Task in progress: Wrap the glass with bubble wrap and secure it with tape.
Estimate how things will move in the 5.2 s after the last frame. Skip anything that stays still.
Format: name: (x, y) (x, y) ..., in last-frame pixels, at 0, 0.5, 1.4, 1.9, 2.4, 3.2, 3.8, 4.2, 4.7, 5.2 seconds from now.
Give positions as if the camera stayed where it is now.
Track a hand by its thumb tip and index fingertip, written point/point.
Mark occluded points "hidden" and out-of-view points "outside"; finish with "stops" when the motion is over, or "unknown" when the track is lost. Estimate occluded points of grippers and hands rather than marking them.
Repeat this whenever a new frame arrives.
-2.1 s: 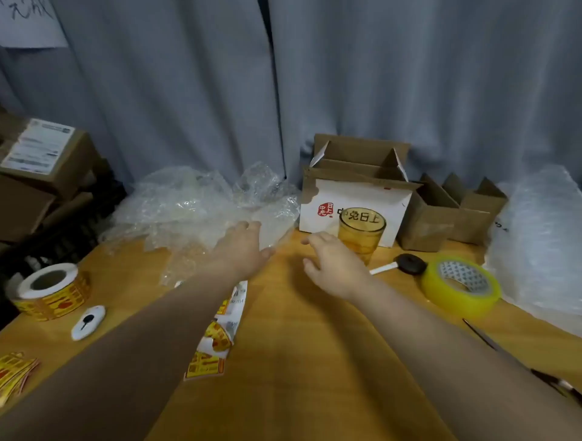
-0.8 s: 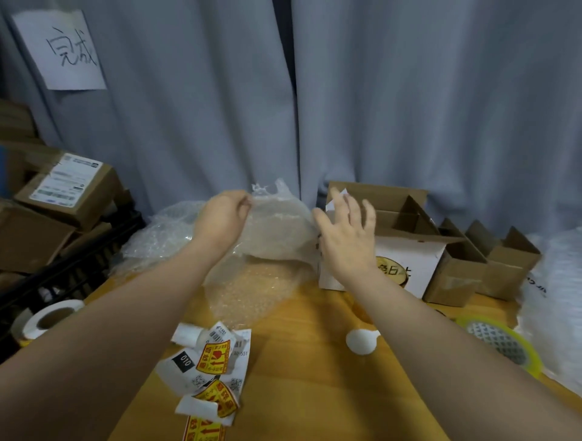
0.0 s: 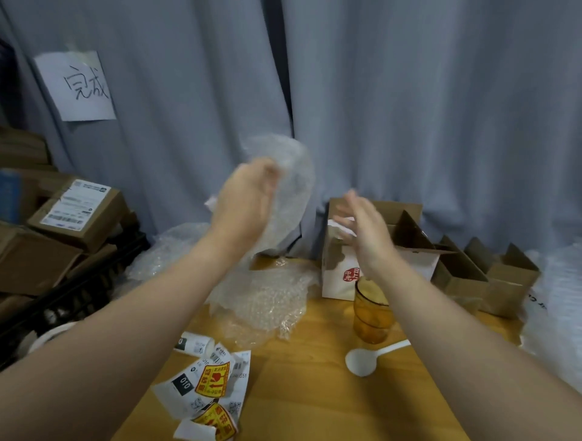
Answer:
clear bubble wrap sheet: (277, 195) (345, 289) (406, 369) (363, 370) (348, 373) outside (350, 438) (371, 425) (349, 423) (347, 426)
amber drinking glass: (373, 312) (373, 312) (373, 312) (373, 312) (373, 312) (373, 312) (387, 302) (444, 299) (427, 416) (394, 395)
left hand: (272, 170)/(279, 168) (384, 373)/(384, 345) (348, 344)/(350, 349) (332, 292)/(336, 294) (284, 308)/(285, 315) (360, 297)/(338, 290) (356, 338)/(347, 329) (373, 288)/(354, 282) (303, 363)/(274, 349) (303, 360)/(272, 341)
right hand: (347, 190)/(341, 195) (380, 259)/(384, 246) (470, 349)/(468, 363) (440, 320)/(471, 323) (433, 390)/(430, 382) (376, 320)/(374, 312) (395, 310)/(396, 303) (465, 270)/(470, 277) (385, 371)/(385, 354) (381, 421)/(388, 325)

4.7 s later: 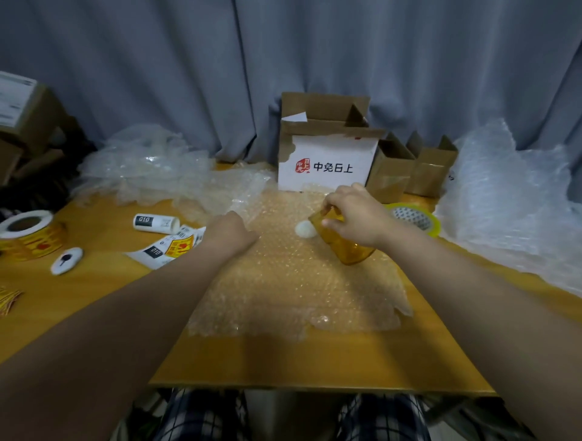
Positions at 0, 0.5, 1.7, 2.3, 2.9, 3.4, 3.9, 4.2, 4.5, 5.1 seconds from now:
clear bubble wrap sheet: (296, 268) (295, 273) (297, 246) (309, 245) (300, 242) (316, 225) (333, 258) (320, 261) (317, 262) (314, 229)
amber drinking glass: (344, 236) (322, 227) (300, 231) (316, 238) (315, 243) (319, 231) (338, 241) (320, 243) (317, 245) (310, 233)
left hand: (257, 229)/(233, 223) (258, 230)/(232, 220) (302, 189)/(297, 162) (310, 261)/(317, 211) (310, 262)/(319, 210) (317, 251)/(316, 200) (343, 260)/(329, 215) (290, 206)/(283, 207) (281, 220)/(262, 216) (291, 173)/(289, 171)
right hand: (319, 219)/(321, 209) (315, 254)/(325, 187) (290, 252)/(297, 206) (357, 211)/(380, 203) (347, 186)/(357, 199) (400, 188)/(391, 167) (352, 223)/(358, 187) (329, 270)/(324, 217) (330, 272)/(327, 224) (317, 252)/(318, 205)

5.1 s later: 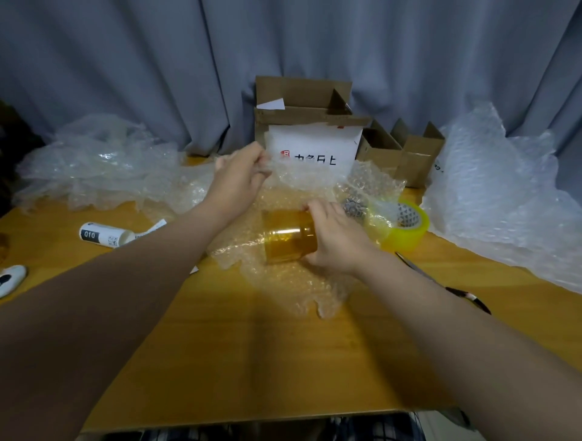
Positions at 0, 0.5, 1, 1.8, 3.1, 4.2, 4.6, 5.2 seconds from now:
clear bubble wrap sheet: (296, 232) (285, 223) (287, 196) (286, 199) (295, 209) (283, 210) (270, 211) (283, 190)
amber drinking glass: (291, 235) (282, 231) (280, 230) (294, 227) (292, 236) (309, 249) (307, 249) (313, 238)
left hand: (268, 169)/(265, 168) (270, 139)/(238, 143) (258, 140)/(267, 143) (293, 250)/(299, 198) (320, 198)/(321, 212) (321, 269)/(318, 218) (318, 269)/(321, 218) (308, 260)/(312, 217)
right hand: (300, 256)/(299, 204) (287, 257)/(292, 206) (292, 252)/(294, 208) (320, 276)/(319, 239) (323, 234)/(330, 242) (335, 193)/(367, 165) (298, 199)/(337, 160) (310, 164)/(323, 153)

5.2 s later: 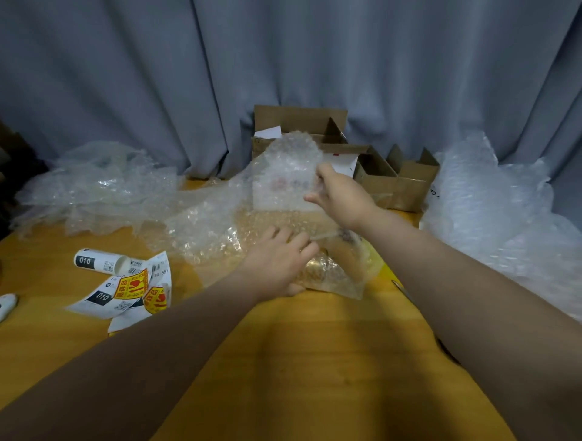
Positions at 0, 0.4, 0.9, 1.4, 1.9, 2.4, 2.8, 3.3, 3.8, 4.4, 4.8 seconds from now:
clear bubble wrap sheet: (277, 218) (291, 225) (288, 227) (280, 224) (291, 235) (296, 244) (293, 251) (284, 252) (281, 234) stops
amber drinking glass: (307, 266) (308, 265) (307, 270) (301, 261) (300, 265) (315, 271) (314, 274) (311, 269) (320, 275) (308, 268) (318, 271)
left hand: (302, 289)/(307, 245) (309, 297)/(304, 252) (313, 284)/(316, 237) (312, 265)/(312, 233) (285, 234)/(290, 249) (297, 248)/(307, 252) (304, 248)/(294, 234) (299, 332)/(298, 317) (311, 278)/(305, 278) (320, 268)/(314, 238) (343, 271)/(339, 245)
right hand: (304, 193)/(317, 182) (360, 225)/(405, 214) (362, 258)/(370, 272) (335, 225)/(341, 243) (356, 267)/(361, 270) (359, 264)/(354, 269) (318, 265)/(330, 235) (308, 291)/(314, 245) (319, 262)/(310, 243) (313, 262)/(311, 242) (319, 261)/(313, 251)

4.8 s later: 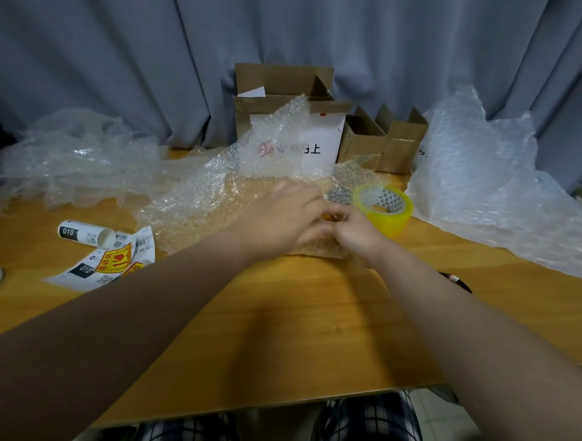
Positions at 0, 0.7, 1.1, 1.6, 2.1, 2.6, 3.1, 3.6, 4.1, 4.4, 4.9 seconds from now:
clear bubble wrap sheet: (268, 191) (279, 200) (274, 197) (268, 195) (269, 201) (274, 204) (266, 205) (272, 203) (272, 203) (267, 208) (274, 210)
amber drinking glass: (307, 229) (308, 232) (306, 229) (305, 219) (311, 235) (310, 238) (307, 230) (305, 230) (300, 230) (300, 233) (300, 239)
left hand: (332, 225)/(328, 202) (305, 255)/(313, 201) (308, 249)/(317, 197) (315, 243)/(309, 189) (316, 259)/(325, 211) (316, 259)/(336, 213) (328, 247)/(318, 199) (314, 244)/(324, 198) (320, 249)/(311, 202) (325, 246)/(327, 193) (326, 230)/(314, 214)
right hand: (309, 221)/(302, 211) (343, 227)/(357, 239) (348, 225)/(354, 233) (334, 206)/(336, 212) (351, 225)/(342, 231) (358, 229)/(349, 235) (343, 206)/(334, 216) (359, 219)/(357, 230) (315, 201)/(312, 206) (316, 221)/(307, 218) (318, 256)/(332, 233)

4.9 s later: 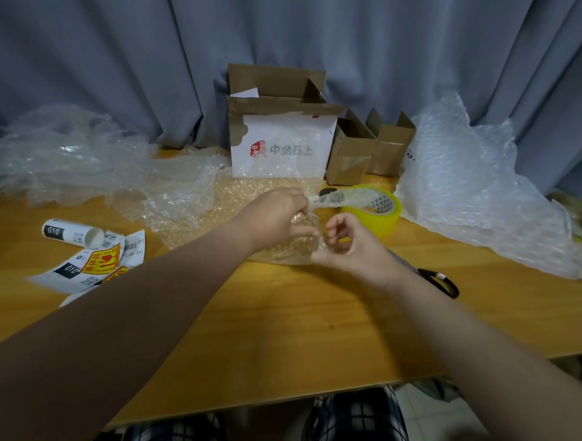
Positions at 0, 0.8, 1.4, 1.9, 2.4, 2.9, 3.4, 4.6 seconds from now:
clear bubble wrap sheet: (268, 209) (276, 205) (278, 199) (283, 207) (286, 210) (281, 211) (288, 209) (284, 214)
amber drinking glass: (293, 238) (285, 228) (291, 232) (290, 233) (286, 233) (286, 240) (294, 237) (287, 231)
left hand: (319, 230)/(307, 214) (313, 200)/(297, 213) (316, 229)/(305, 205) (307, 198)/(299, 204) (308, 185)/(305, 183) (290, 271)/(299, 209) (308, 262)/(320, 214) (314, 236)/(314, 209)
right hand: (311, 255)/(325, 232) (305, 210)/(307, 208) (310, 223)/(303, 205) (299, 219)/(303, 214) (283, 211)/(282, 204) (295, 216)/(285, 213) (303, 225)/(301, 212) (317, 197)/(322, 204)

